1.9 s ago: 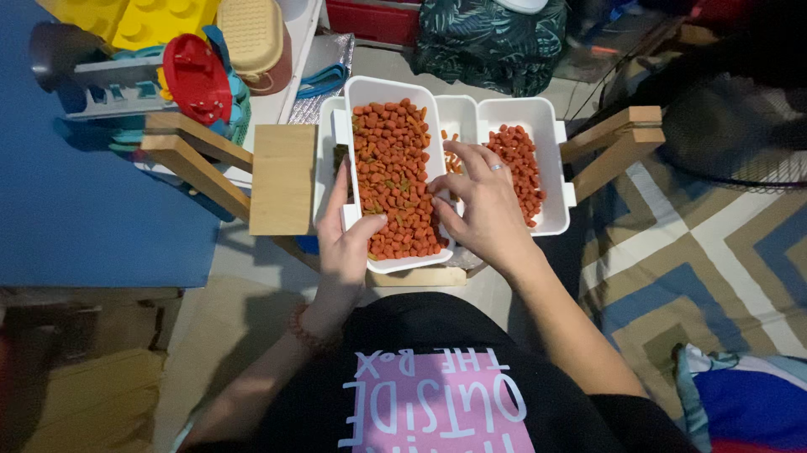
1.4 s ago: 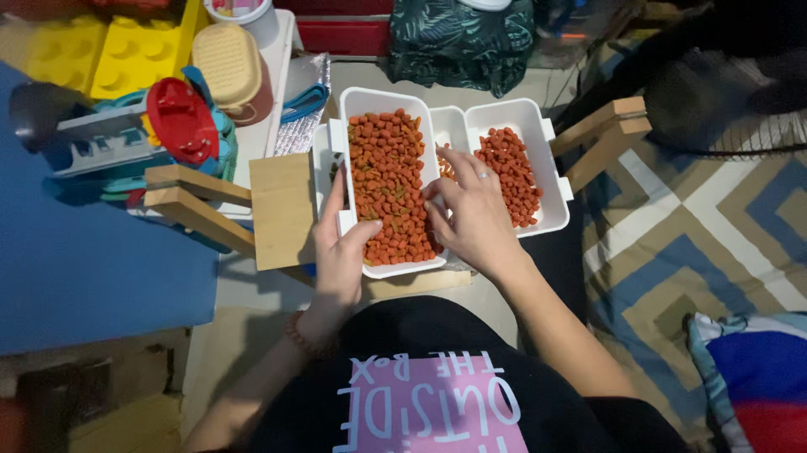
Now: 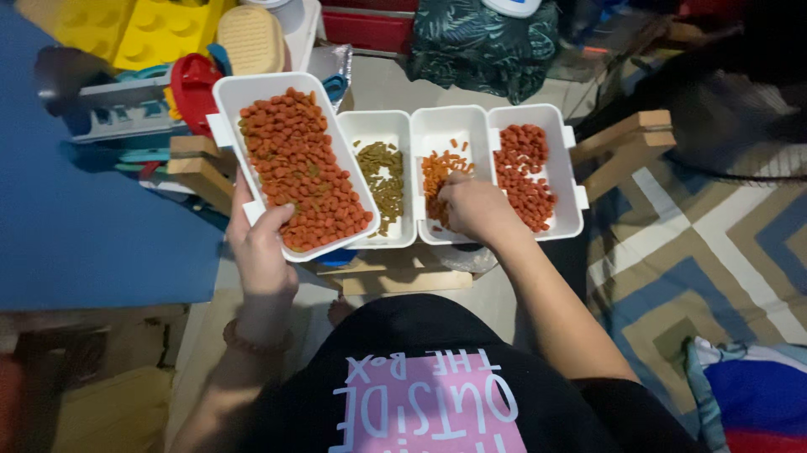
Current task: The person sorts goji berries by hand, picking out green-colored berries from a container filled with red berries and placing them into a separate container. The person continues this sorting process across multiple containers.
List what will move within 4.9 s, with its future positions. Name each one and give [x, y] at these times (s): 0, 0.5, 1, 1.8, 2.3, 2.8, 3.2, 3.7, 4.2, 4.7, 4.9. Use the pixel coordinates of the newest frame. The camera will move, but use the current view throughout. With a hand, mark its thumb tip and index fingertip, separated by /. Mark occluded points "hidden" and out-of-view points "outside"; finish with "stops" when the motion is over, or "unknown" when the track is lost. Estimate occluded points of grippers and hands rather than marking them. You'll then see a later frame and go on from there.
white container of mixed red and green pieces: [296, 165] [294, 174] [318, 180] [325, 176] [345, 185] [290, 183] [330, 189] [395, 194] [390, 188] [363, 185] [358, 184]
left hand: [286, 212]/[252, 157] [282, 221]/[251, 165] [301, 225]/[277, 162] [298, 219]/[284, 158] [320, 224]/[305, 164] [272, 230]/[249, 169] [312, 236]/[285, 176] [376, 243]/[350, 181] [372, 234]/[345, 170] [341, 230]/[322, 164] [334, 230]/[316, 162]
right hand: [455, 206]/[444, 203] [441, 170]/[427, 155] [359, 187]/[350, 176] [341, 208]/[330, 192] [358, 210]/[357, 202] [398, 155]/[384, 144] [375, 167]/[372, 157] [401, 181]/[401, 168] [394, 177]/[390, 163] [360, 172]/[365, 160] [348, 166]/[359, 157]

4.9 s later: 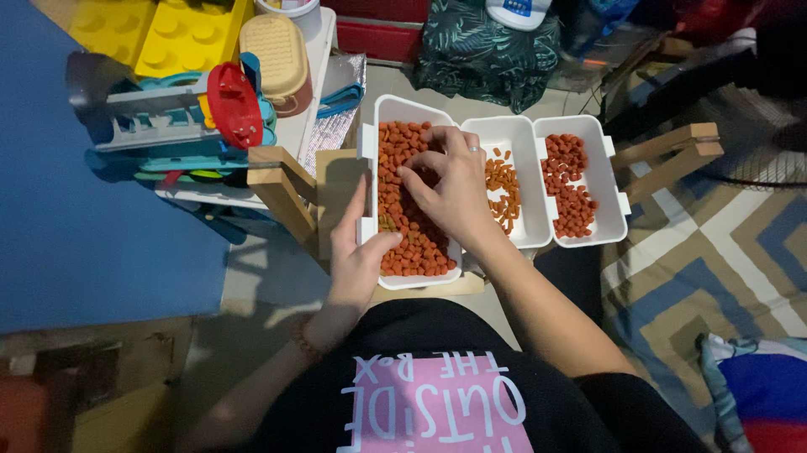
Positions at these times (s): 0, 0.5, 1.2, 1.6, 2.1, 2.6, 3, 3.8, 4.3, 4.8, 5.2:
white container of mixed red and green pieces: [416, 193] [399, 186] [360, 177] [420, 185] [442, 190] [441, 196] [417, 189] [359, 184] [398, 194] [389, 201] [382, 205]
left hand: [394, 237]/[374, 172] [376, 228]/[358, 166] [340, 225]/[314, 163] [390, 229]/[374, 170] [412, 232]/[399, 169] [412, 236]/[398, 172] [389, 233]/[373, 174] [334, 229]/[318, 167] [366, 243]/[357, 177] [355, 246]/[347, 178] [347, 251]/[340, 182]
right hand: [404, 175]/[413, 166] [416, 167]/[417, 162] [440, 159]/[436, 152] [393, 189]/[395, 170] [418, 175]/[422, 153] [406, 180]/[408, 158] [414, 162]/[411, 151] [439, 173]/[442, 165] [374, 206]/[379, 191] [356, 213]/[355, 194] [354, 209]/[345, 190]

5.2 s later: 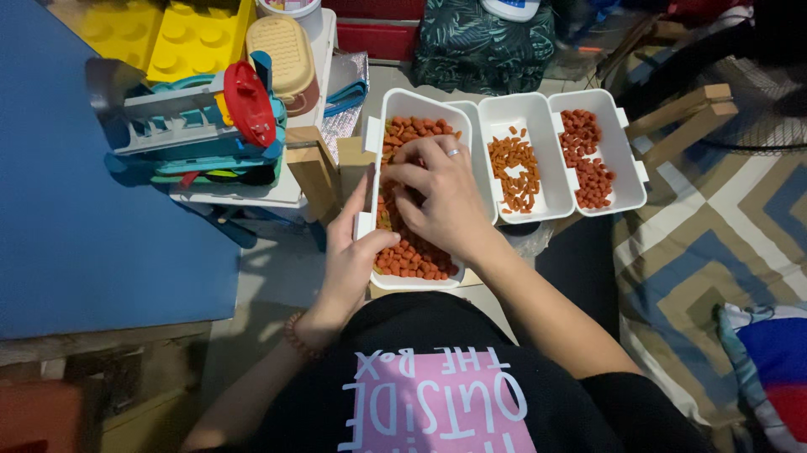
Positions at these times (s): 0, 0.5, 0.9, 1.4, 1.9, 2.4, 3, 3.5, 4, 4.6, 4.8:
white container of mixed red and green pieces: [422, 190] [426, 198] [423, 201] [430, 201] [468, 164] [429, 146] [417, 128] [427, 147] [479, 163] [482, 148] [495, 143]
left hand: [392, 237]/[379, 170] [396, 240]/[385, 177] [393, 243]/[382, 181] [400, 240]/[389, 178] [442, 205]/[424, 150] [415, 191]/[389, 134] [406, 179]/[374, 119] [412, 190]/[388, 138] [449, 202]/[427, 169] [455, 193]/[440, 143] [477, 191]/[454, 137]
right hand: [397, 195]/[387, 177] [393, 210]/[394, 198] [389, 213]/[387, 202] [397, 219]/[396, 199] [543, 108]/[542, 106] [573, 121]/[563, 125] [542, 142]/[534, 140] [516, 158]/[508, 145] [576, 131]/[568, 124] [569, 134]/[563, 125] [533, 165]/[539, 126]

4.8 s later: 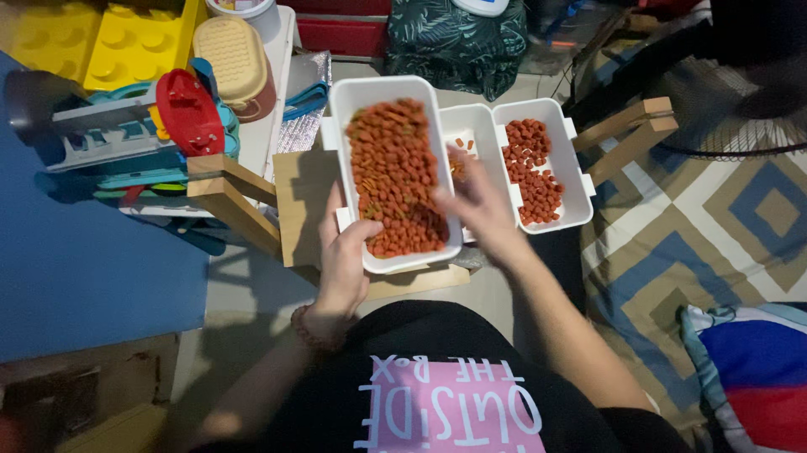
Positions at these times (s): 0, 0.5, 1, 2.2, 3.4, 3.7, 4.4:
white container of mixed red and green pieces: [395, 174] [416, 217] [422, 217] [400, 193] [432, 190] [437, 207] [421, 217]
left hand: [374, 226]/[355, 166] [320, 174]/[360, 165] [347, 204]/[373, 194] [342, 198]/[362, 184] [367, 211]/[384, 182] [402, 216]/[409, 175] [393, 206]/[412, 188]
right hand: [437, 195]/[450, 150] [480, 200]/[462, 188] [473, 160]/[462, 157] [439, 182]/[426, 162] [511, 136]/[495, 120] [498, 137]/[479, 127] [465, 145]/[449, 138]

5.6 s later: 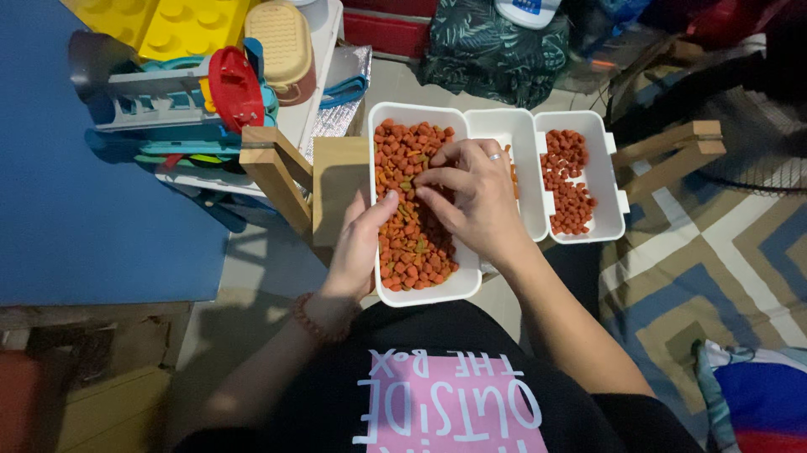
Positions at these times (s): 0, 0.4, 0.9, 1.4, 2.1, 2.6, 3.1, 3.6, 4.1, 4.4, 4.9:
white container of mixed red and green pieces: [424, 204] [359, 190] [334, 194] [343, 201] [393, 198] [383, 195] [364, 202] [348, 206] [338, 206] stops
left hand: [390, 194]/[404, 173] [326, 185]/[338, 169] [300, 186]/[310, 160] [306, 189]/[317, 162] [354, 185]/[373, 168] [343, 182]/[361, 168] [328, 186]/[344, 167] [310, 193]/[326, 172] [299, 193]/[312, 169] stops
right hand: [423, 194]/[422, 180] [515, 147]/[515, 141] [469, 175]/[471, 172] [443, 150]/[440, 143] [406, 243]/[394, 228] [390, 246]/[387, 234] [431, 171]/[423, 160] [445, 159]/[450, 157] [423, 158]/[424, 152] [430, 154]/[428, 151] [506, 145]/[504, 139]

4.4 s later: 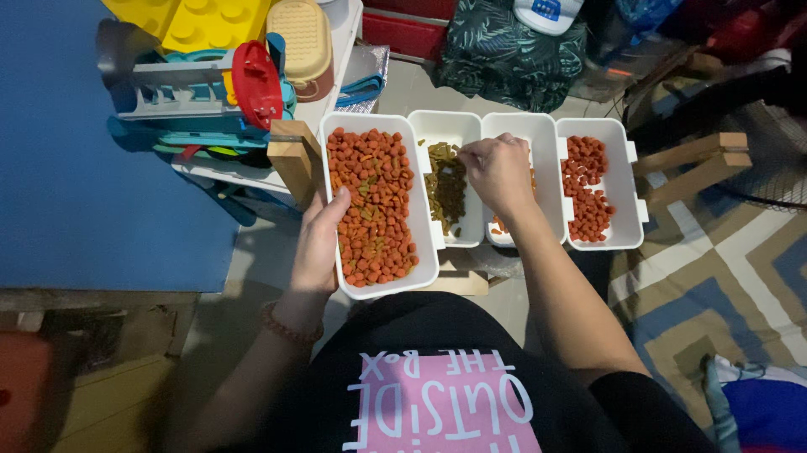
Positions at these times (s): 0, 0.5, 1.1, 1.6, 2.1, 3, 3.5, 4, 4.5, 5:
white container of mixed red and green pieces: [378, 205] [378, 201] [408, 179] [418, 183] [409, 186] [376, 191] [379, 194] [418, 191] [452, 193] [454, 190]
left hand: [343, 190]/[358, 170] [344, 186]/[359, 165] [375, 165]/[387, 144] [385, 171]/[398, 157] [378, 172]/[391, 154] [348, 170]/[364, 152] [348, 177]/[363, 158] [389, 178]/[398, 156] [431, 179]/[438, 159] [433, 174]/[442, 161]
right hand: [465, 157]/[462, 154] [542, 151]/[539, 145] [425, 245]/[420, 231] [414, 259]/[408, 235] [404, 255]/[403, 246] [356, 252]/[360, 244] [484, 168]/[486, 156] [478, 211]/[480, 202] [456, 241]/[464, 226] [463, 230]/[466, 223]

